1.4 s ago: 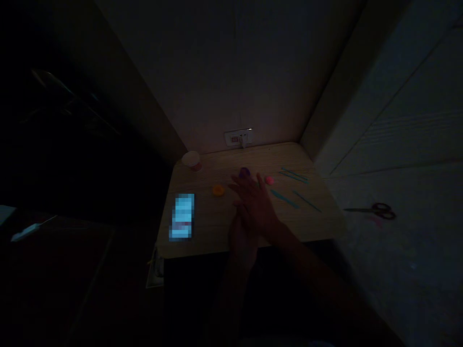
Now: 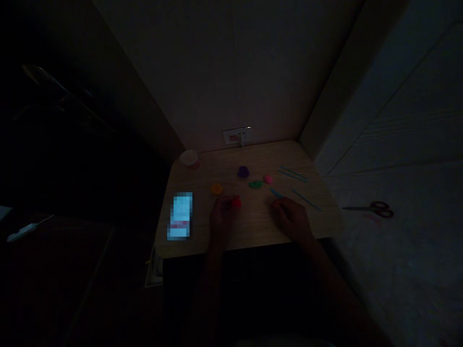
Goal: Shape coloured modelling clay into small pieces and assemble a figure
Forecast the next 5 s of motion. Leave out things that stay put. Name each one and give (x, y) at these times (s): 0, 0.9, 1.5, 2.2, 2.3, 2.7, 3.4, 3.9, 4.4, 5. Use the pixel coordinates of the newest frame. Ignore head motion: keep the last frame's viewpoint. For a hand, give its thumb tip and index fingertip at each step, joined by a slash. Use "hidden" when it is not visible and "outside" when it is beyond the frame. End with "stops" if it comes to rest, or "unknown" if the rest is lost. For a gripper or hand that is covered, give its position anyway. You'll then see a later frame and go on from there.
red clay piece: (237, 203) (234, 205) (241, 208) (243, 210) stops
wide light blue sculpting tool: (279, 195) (279, 195) (279, 195) (279, 195) (270, 195) (270, 197) (269, 200) (282, 207) stops
left hand: (237, 204)/(233, 199) (240, 208)/(236, 202) (243, 211)/(244, 201) (245, 213)/(249, 202) (243, 213)/(249, 202) (242, 211)/(244, 200) (243, 210)/(246, 204) stops
right hand: (275, 205)/(272, 209) (274, 206)/(270, 209) (279, 201)/(281, 193) (282, 196)/(280, 196) (281, 196)/(280, 196) (282, 196)/(279, 197) (274, 199)/(273, 199) (247, 209)/(239, 206) (248, 211)/(241, 211) (247, 212)/(243, 206)

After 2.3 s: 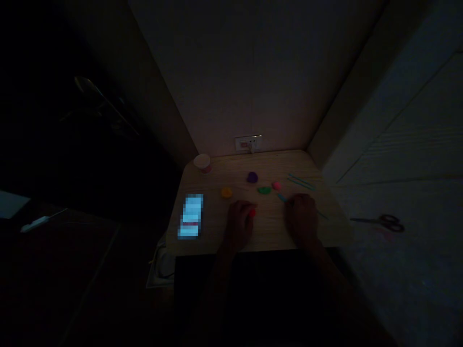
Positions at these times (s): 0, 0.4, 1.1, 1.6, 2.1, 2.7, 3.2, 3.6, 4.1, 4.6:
wide light blue sculpting tool: (282, 199) (281, 201) (281, 203) (296, 209) stops
right hand: (289, 202)/(288, 202) (290, 203)/(286, 203) (282, 204)/(281, 205) (256, 212)/(248, 209) (257, 215)/(249, 214) (255, 216)/(252, 210) (261, 210)/(256, 207) (257, 212)/(254, 208) (257, 213)/(254, 213) (258, 213)/(253, 213)

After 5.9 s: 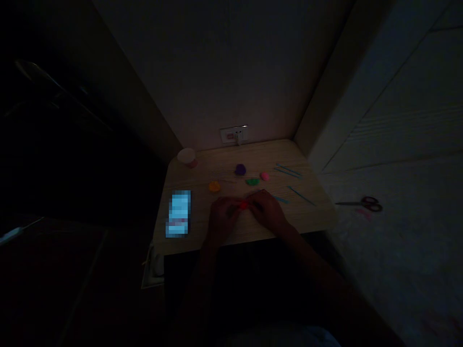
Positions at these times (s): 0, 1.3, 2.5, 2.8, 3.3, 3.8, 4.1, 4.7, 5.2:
right hand: (249, 204)/(244, 203) (249, 203)/(246, 198) (247, 203)/(243, 201) (248, 203)/(242, 202) (255, 205)/(242, 202) (251, 203)/(243, 198) (255, 203)/(247, 196) (255, 222)/(245, 197) (255, 222)/(245, 196)

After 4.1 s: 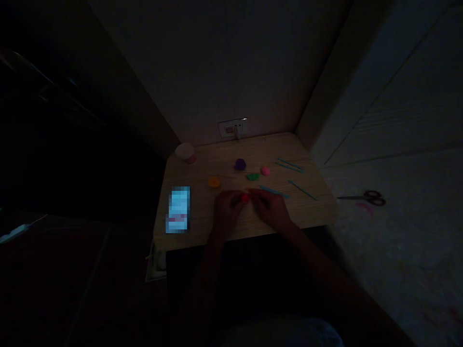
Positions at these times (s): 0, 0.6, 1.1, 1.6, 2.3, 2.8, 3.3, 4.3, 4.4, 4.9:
left hand: (246, 199)/(245, 196) (245, 200)/(245, 195) (245, 199)/(245, 196) (242, 199)/(238, 188) (241, 198)/(239, 194) stops
right hand: (255, 198)/(247, 192) (255, 217)/(244, 193) (255, 218)/(245, 192) (248, 208)/(246, 190) (248, 197)/(246, 192) (248, 199)/(239, 194) (252, 202)/(236, 193) (256, 205)/(236, 196) stops

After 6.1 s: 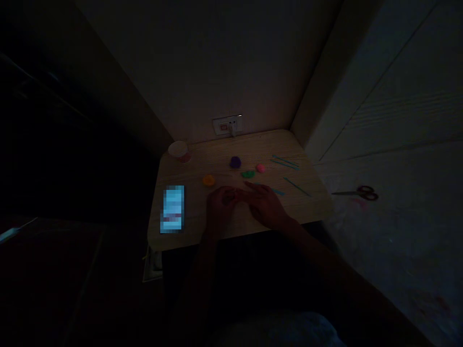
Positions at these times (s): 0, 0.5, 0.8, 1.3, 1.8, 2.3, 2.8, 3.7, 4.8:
red clay piece: (238, 195) (236, 192) (229, 190) (240, 195) (242, 194) (240, 197) (242, 198) (244, 196) (246, 196)
left hand: (238, 199)/(235, 191) (236, 196)/(234, 189) (228, 192)/(223, 190) (237, 198)/(236, 195) (228, 195)/(227, 191) (239, 199)/(240, 195) (240, 201)/(244, 194) (242, 204)/(249, 199) (243, 205)/(251, 201)
right hand: (252, 204)/(233, 195) (252, 197)/(241, 186) (252, 195)/(246, 191) (240, 202)/(238, 192) (241, 196)/(236, 187) (241, 199)/(239, 196) (247, 198)/(240, 195) (251, 193)/(251, 195) (251, 194)/(249, 196)

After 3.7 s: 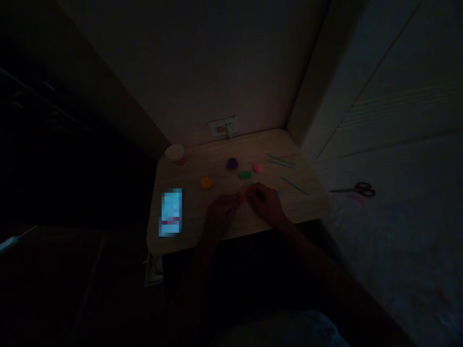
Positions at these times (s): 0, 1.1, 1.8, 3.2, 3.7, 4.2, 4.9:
left hand: (239, 205)/(246, 200) (240, 206)/(248, 202) (233, 196)/(233, 195) (236, 201)/(235, 197) (240, 208)/(239, 193) (239, 212)/(238, 192) (238, 213)/(240, 194)
right hand: (248, 194)/(248, 196) (248, 195)/(247, 197) (242, 203)/(239, 193) (242, 201)/(238, 197) (246, 205)/(240, 193) (245, 212)/(233, 194) (244, 214)/(234, 193)

